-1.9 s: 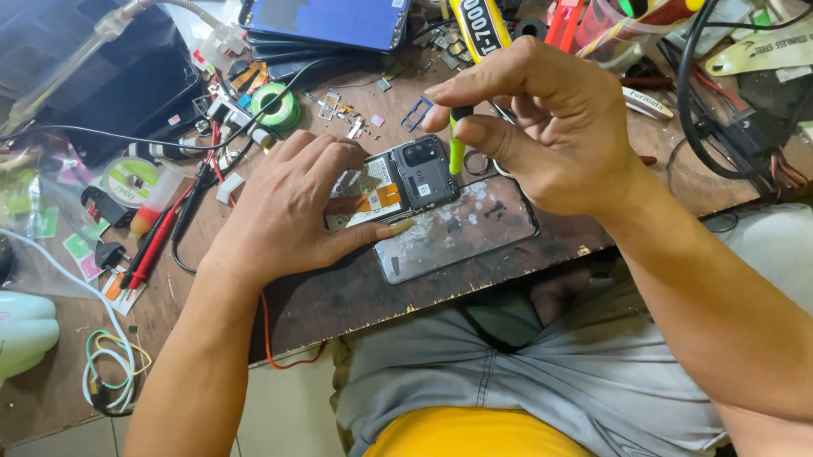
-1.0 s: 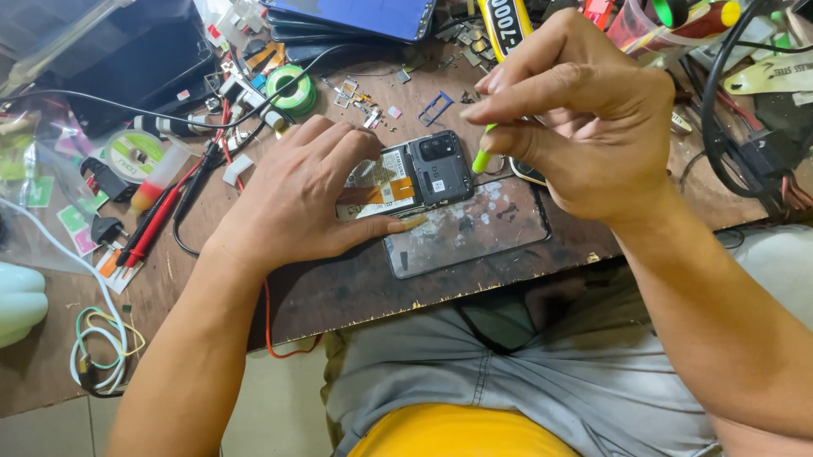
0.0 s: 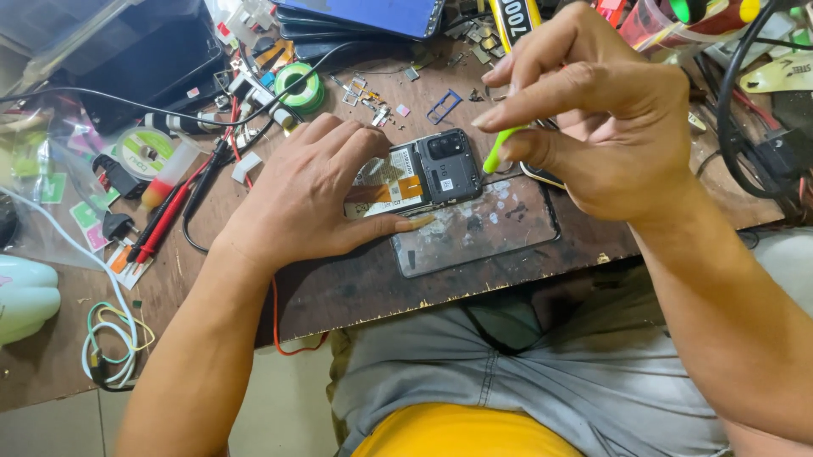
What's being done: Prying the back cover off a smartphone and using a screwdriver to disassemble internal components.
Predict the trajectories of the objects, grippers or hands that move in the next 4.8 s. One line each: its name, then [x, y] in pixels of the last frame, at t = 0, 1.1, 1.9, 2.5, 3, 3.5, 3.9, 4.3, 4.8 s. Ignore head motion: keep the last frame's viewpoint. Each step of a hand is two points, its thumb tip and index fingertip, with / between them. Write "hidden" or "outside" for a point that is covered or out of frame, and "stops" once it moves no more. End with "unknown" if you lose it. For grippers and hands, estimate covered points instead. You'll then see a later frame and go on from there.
lime green precision screwdriver: [500, 145] [493, 137] [489, 137] [486, 139] [523, 85] [475, 93] [469, 98] [470, 100] [502, 83]
left hand: [417, 225]/[380, 160] [414, 223]/[378, 161] [416, 225]/[379, 161] [416, 226]/[379, 162] [415, 227]/[377, 162] [412, 225]/[384, 149] [411, 227]/[387, 148] [418, 237]/[397, 144] [418, 231]/[390, 149]
right hand: [503, 150]/[493, 117] [481, 147]/[470, 94] [468, 153]/[465, 90] [483, 142]/[466, 89] [509, 96]/[542, 6] [464, 98]/[513, 61] [460, 104]/[499, 73] [457, 105]/[496, 76] [485, 80]/[537, 29]

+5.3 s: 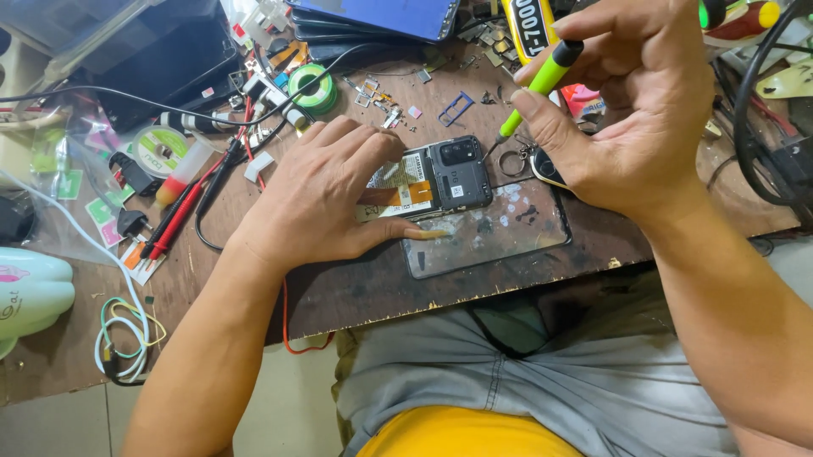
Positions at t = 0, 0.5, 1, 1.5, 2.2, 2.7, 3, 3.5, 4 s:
lime green precision screwdriver: [531, 96] [524, 101] [512, 110] [496, 113] [509, 99] [501, 113] [501, 105] stops
right hand: [514, 92]/[573, 30] [510, 91]/[565, 36] [491, 113]/[550, 56] [491, 91]/[514, 65] [521, 61]/[512, 42] [488, 123]/[489, 70] [490, 110]/[481, 54] [497, 84]/[491, 56] [513, 69]/[490, 33]

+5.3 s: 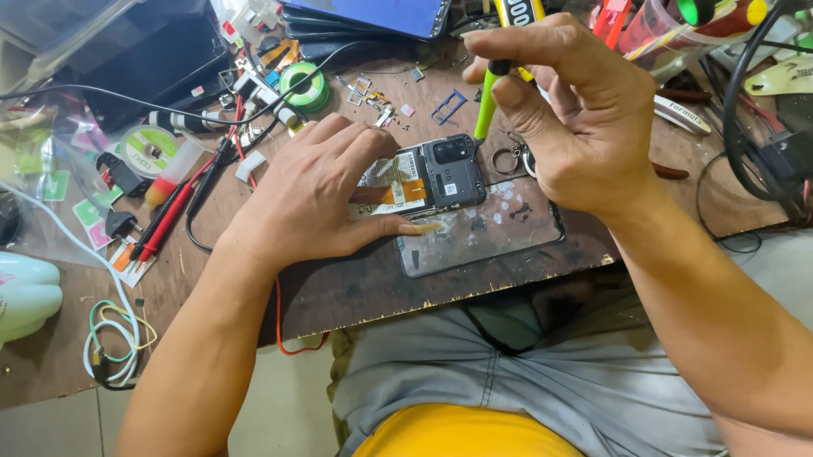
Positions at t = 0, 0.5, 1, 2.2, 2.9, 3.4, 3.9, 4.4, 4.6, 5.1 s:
right hand: [494, 77]/[482, 43] [478, 108]/[484, 62] [496, 79]/[484, 37] [466, 126]/[480, 68] [497, 77]/[488, 48] [483, 138]/[476, 76] [503, 68]/[476, 44] [484, 136]/[466, 69] [500, 72]/[481, 34] [477, 126]/[475, 56]

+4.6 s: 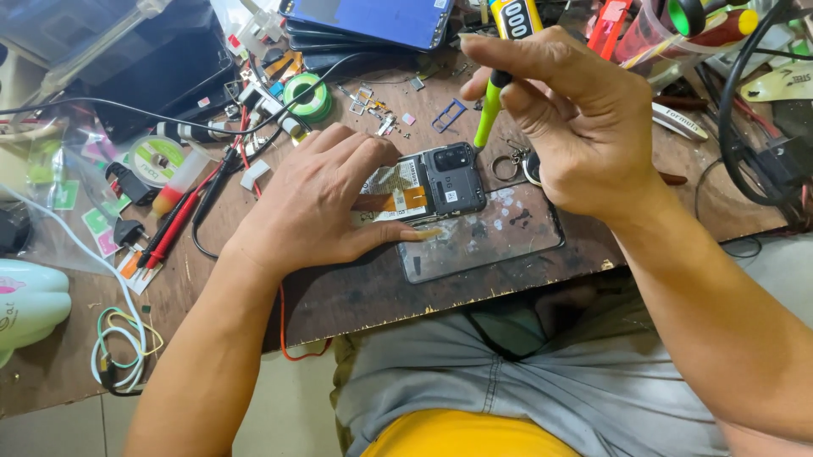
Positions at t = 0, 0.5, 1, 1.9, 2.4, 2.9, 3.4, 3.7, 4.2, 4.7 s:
lime green precision screwdriver: [488, 114] [488, 112] [499, 101] [468, 104] [470, 105] [490, 91] [524, 105] [516, 117] [507, 127] [494, 154]
right hand: [498, 84]/[479, 47] [476, 136]/[473, 68] [480, 100]/[495, 25] [456, 103]/[506, 70] [456, 101]/[502, 69] [471, 84]/[526, 50] [502, 99]/[561, 35] [492, 109]/[552, 46] [484, 123]/[533, 64] [454, 192]/[505, 120]

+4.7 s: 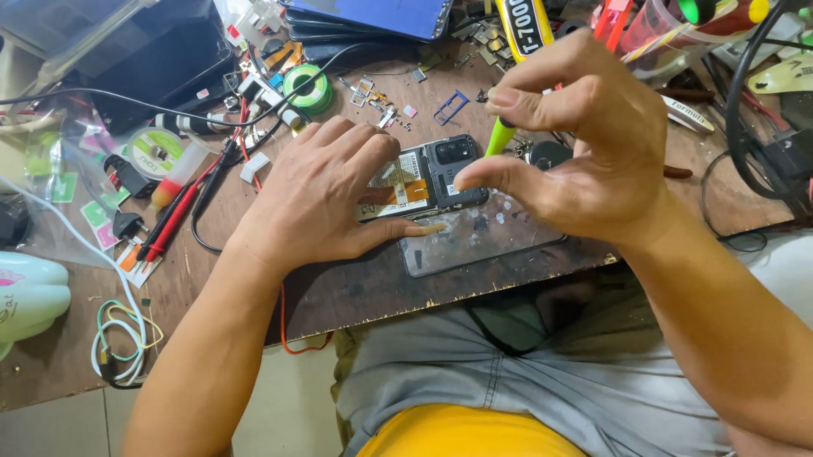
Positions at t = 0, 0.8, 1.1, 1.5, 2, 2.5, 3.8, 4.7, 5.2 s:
lime green precision screwdriver: [497, 143] [503, 135] [505, 138] [496, 133] [496, 133] [495, 130] [489, 127] [538, 78] [482, 85]
right hand: [456, 183]/[508, 108] [503, 111]/[521, 90] [497, 138]/[513, 108] [497, 109]/[483, 81] [492, 151]/[481, 95] [502, 104]/[478, 77] [497, 106]/[472, 60] [523, 74]/outside [480, 79]/[521, 59]

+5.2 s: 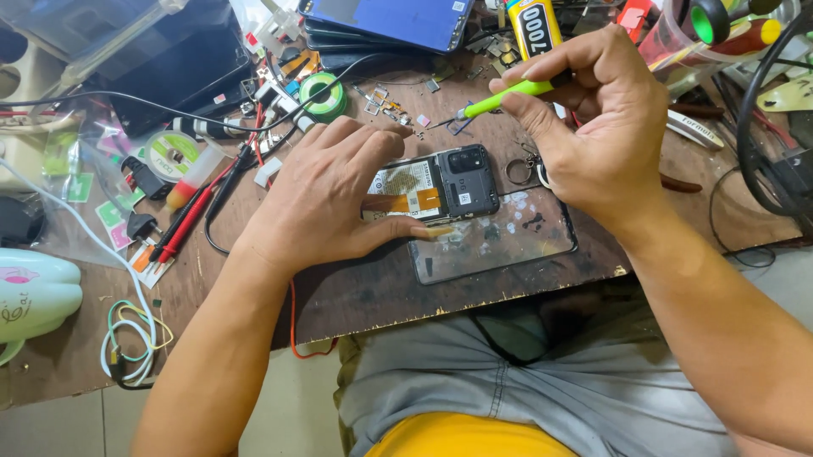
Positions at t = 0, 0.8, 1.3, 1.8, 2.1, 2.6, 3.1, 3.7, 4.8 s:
lime green precision screwdriver: [498, 99] [485, 114] [481, 116] [493, 105] [490, 108] [491, 110] [500, 106] [538, 81] [533, 112]
left hand: [434, 232]/[397, 161] [434, 235]/[406, 158] [436, 238]/[406, 158] [439, 243]/[401, 165] [438, 229]/[406, 157] [446, 222]/[430, 121] [437, 204]/[409, 146] [436, 201]/[427, 128] [441, 234]/[412, 178]
right hand: [496, 93]/[537, 75] [483, 108]/[520, 89] [479, 110]/[512, 95] [487, 101]/[527, 82] [483, 107]/[525, 84] [485, 104]/[524, 86] [490, 102]/[537, 81] [532, 67]/[586, 48] [546, 111]/[540, 110]

